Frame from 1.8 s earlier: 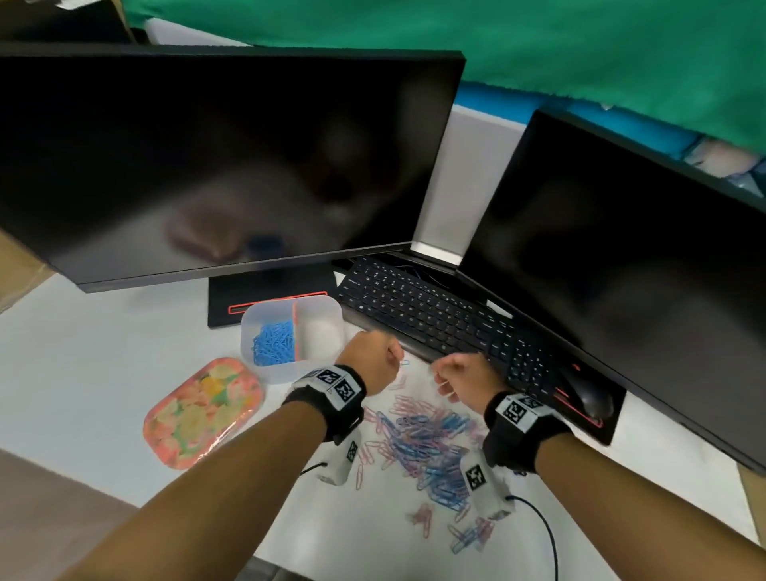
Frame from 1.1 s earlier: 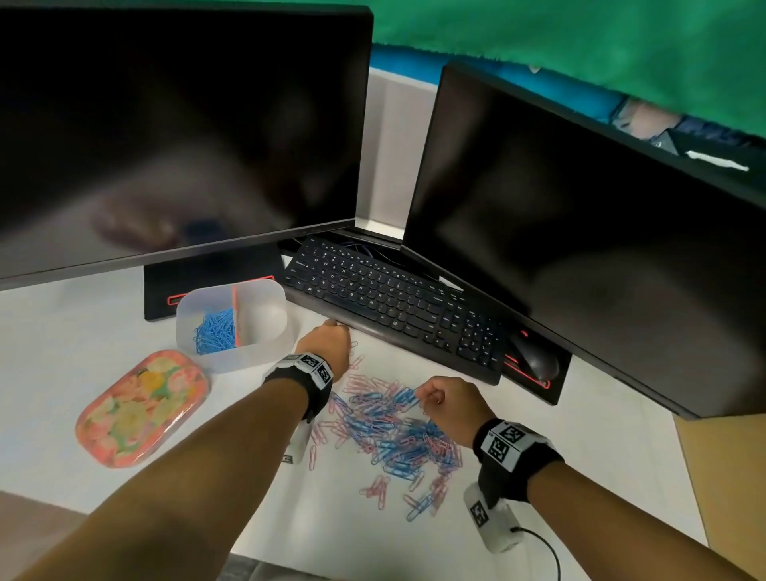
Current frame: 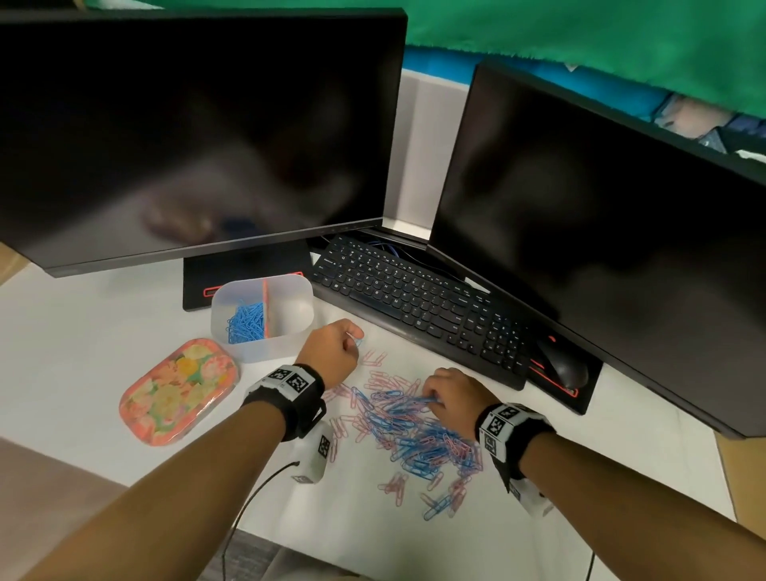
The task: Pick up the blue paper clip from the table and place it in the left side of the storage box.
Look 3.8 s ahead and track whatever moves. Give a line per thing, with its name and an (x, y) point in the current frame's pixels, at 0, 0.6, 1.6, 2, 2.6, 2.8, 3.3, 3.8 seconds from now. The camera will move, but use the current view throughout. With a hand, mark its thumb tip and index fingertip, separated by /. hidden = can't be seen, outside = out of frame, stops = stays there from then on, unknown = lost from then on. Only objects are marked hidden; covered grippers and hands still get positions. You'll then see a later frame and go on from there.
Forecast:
bunch of blue paper clips: hidden hidden (443, 404) (430, 401) (386, 359) (355, 367) (227, 329) hidden
left hand: (347, 343)/(361, 340) (335, 377)/(356, 363) (344, 391)/(348, 394) (333, 382)/(339, 386) (371, 340)/(385, 356) (350, 332)/(379, 349) (224, 285)/(231, 287) (337, 365)/(347, 365)
right hand: (430, 400)/(426, 399) (451, 400)/(440, 397) (444, 403)/(440, 402) (445, 403)/(429, 393) (388, 371)/(388, 376) (366, 360)/(361, 356) (433, 376)/(429, 381) (432, 406)/(421, 412)

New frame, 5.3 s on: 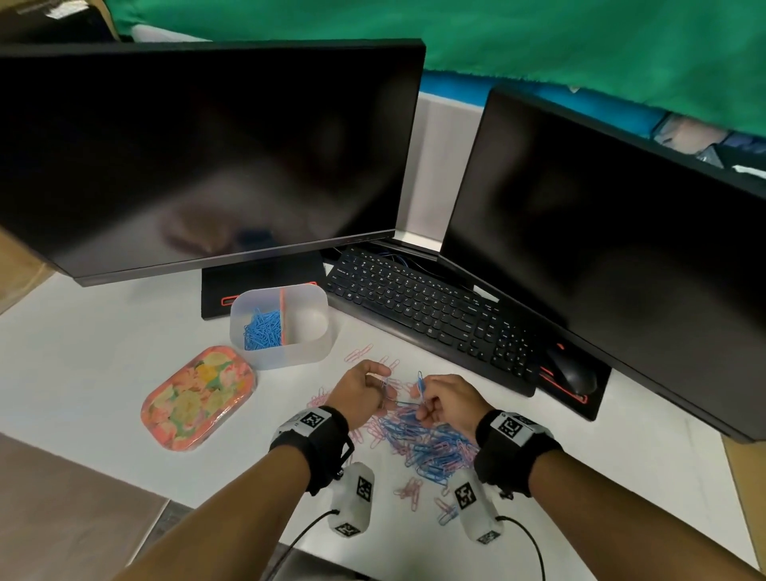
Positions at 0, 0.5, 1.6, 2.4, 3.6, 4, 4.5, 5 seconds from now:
bunch of blue paper clips: (421, 386) (423, 387) (450, 408) hidden (457, 403) (457, 413) (454, 413) hidden
left hand: (370, 399)/(387, 380) (373, 411)/(391, 392) (374, 396)/(379, 398) (380, 393)/(383, 401) (385, 398)/(387, 404) (387, 401)/(387, 399) (383, 397)/(388, 399) (364, 392)/(379, 382)
right hand: (428, 396)/(412, 400) (423, 402)/(420, 409) (440, 390)/(439, 409) (442, 423)/(437, 425) (439, 415)/(436, 411) (447, 399)/(444, 409) (447, 401)/(432, 399) (438, 412)/(429, 414)

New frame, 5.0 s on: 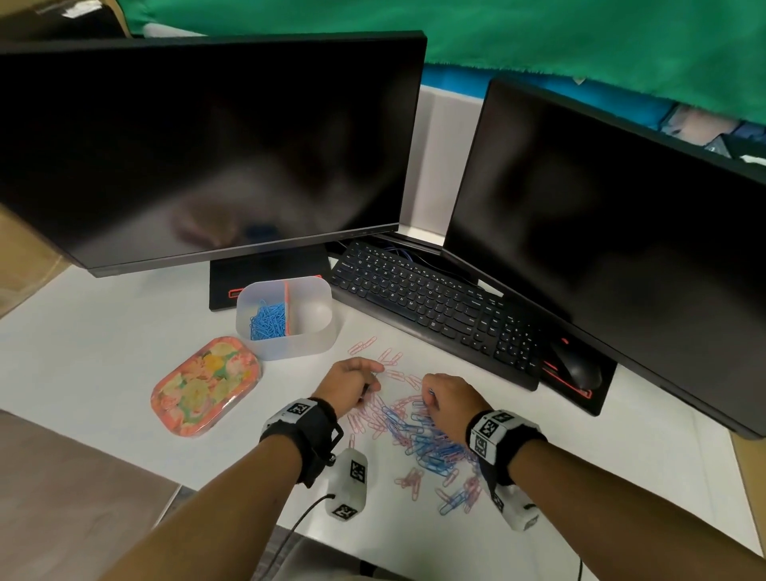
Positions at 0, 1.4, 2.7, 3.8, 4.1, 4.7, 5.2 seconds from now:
left hand: (367, 383)/(382, 373) (355, 377)/(374, 369) (347, 367)/(357, 363) (384, 401)/(399, 400) (395, 397)/(399, 400) (396, 399)/(409, 394) (389, 413)/(395, 417)
right hand: (440, 404)/(431, 405) (414, 366)/(407, 365) (391, 367)/(387, 368) (450, 433)/(436, 426) (452, 418)/(444, 423) (471, 409)/(460, 399) (440, 423)/(431, 423)

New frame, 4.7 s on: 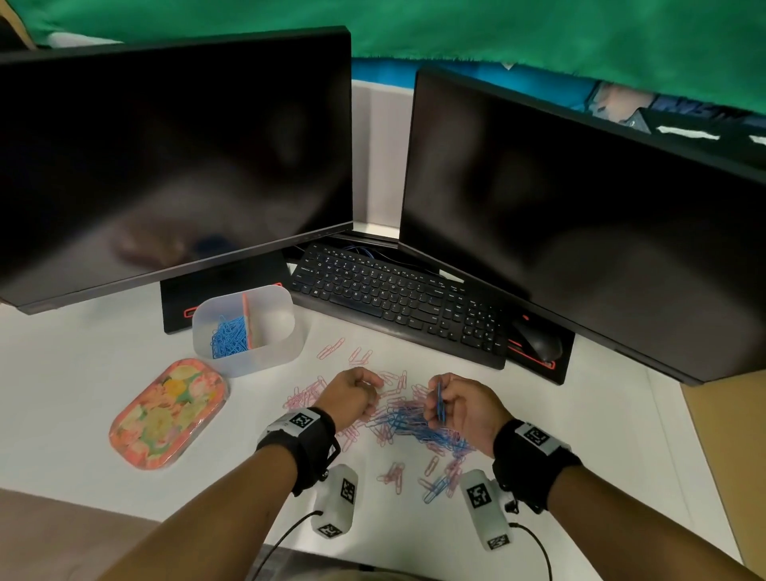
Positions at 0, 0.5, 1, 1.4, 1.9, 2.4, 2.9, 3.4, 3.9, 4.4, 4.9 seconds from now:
bunch of blue paper clips: (439, 404) (434, 408) (428, 413) (424, 417) (400, 422) (399, 417) (398, 412) (396, 406) (388, 404) (341, 357) (224, 314)
blue paper clip: hidden hidden hidden hidden (372, 403) (371, 407) (369, 397) (358, 398) (344, 393) (278, 374) hidden
left hand: (369, 397)/(381, 390) (364, 412)/(370, 416) (349, 400)/(359, 403) (374, 405)/(373, 409) (359, 404)/(361, 399) (356, 404)/(359, 404) (354, 397)/(361, 397) (340, 392)/(353, 395) (327, 389)/(342, 389) (282, 356)/(290, 355) (208, 299)/(220, 304)
right hand: (442, 396)/(430, 389) (414, 415)/(406, 416) (400, 420)/(399, 426) (418, 401)/(415, 402) (408, 422)/(397, 419) (403, 420)/(401, 423) (402, 418)/(400, 420) (389, 395)/(385, 386) (379, 388)/(381, 395) (326, 344)/(323, 349) (231, 316)/(223, 313)

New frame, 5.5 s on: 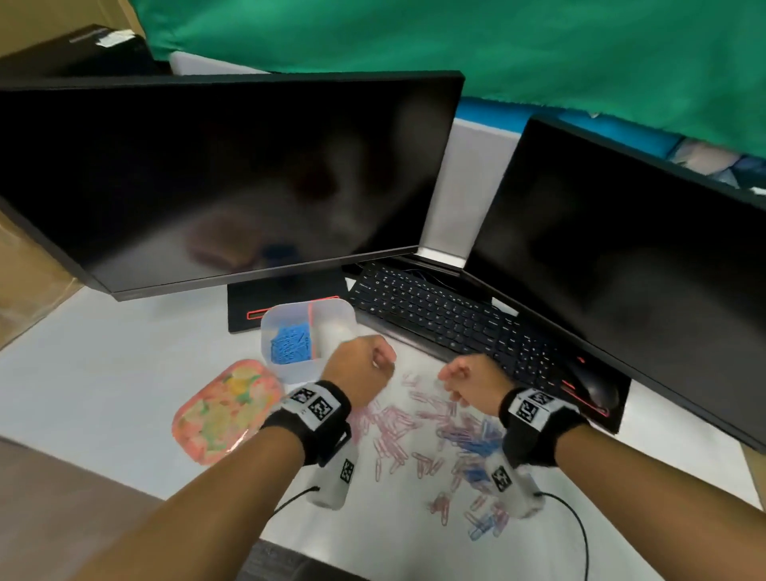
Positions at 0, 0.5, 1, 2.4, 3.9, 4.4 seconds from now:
bunch of blue paper clips: hidden hidden hidden (528, 443) (524, 437) (412, 371)
blue paper clip: hidden hidden hidden hidden (447, 409) (367, 363)
left hand: (383, 364)/(393, 364) (455, 439)/(467, 434) (477, 448)/(473, 437) (460, 421)/(464, 426) (445, 382)/(446, 405) (364, 354)/(374, 356)
right hand: (449, 381)/(439, 381) (518, 448)/(499, 438) (510, 448)/(498, 435) (516, 424)/(508, 425) (500, 440)/(501, 447) (411, 382)/(416, 389)

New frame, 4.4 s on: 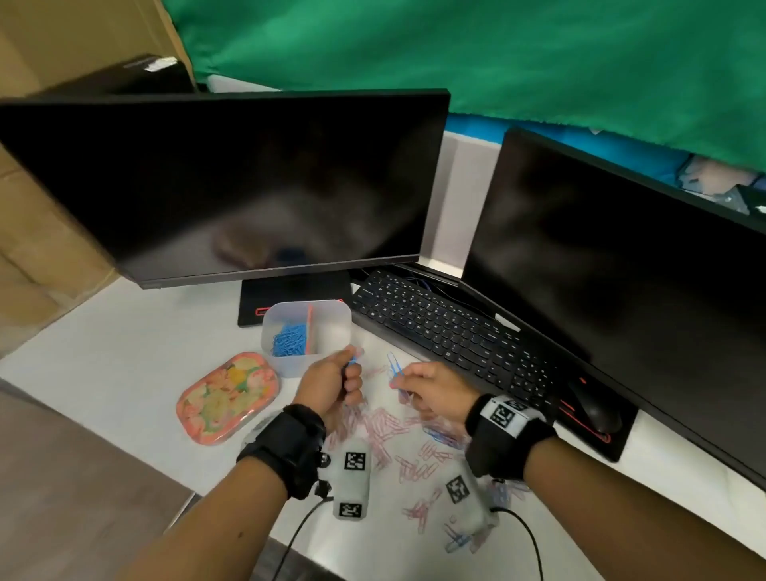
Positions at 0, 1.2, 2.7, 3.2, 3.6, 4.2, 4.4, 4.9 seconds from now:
left hand: (353, 352)/(361, 355) (325, 330)/(336, 330) (434, 429)/(431, 429) (413, 427)/(421, 431) (407, 420)/(426, 416) (447, 463)/(452, 468) (450, 471)/(452, 467) (454, 462)/(454, 463)
right hand: (395, 383)/(398, 390) (371, 337)/(360, 336) (485, 434)/(471, 424) (494, 446)/(480, 445) (496, 449)/(490, 443) (474, 487)/(472, 482) (478, 482)/(476, 483) (501, 459)/(488, 464)

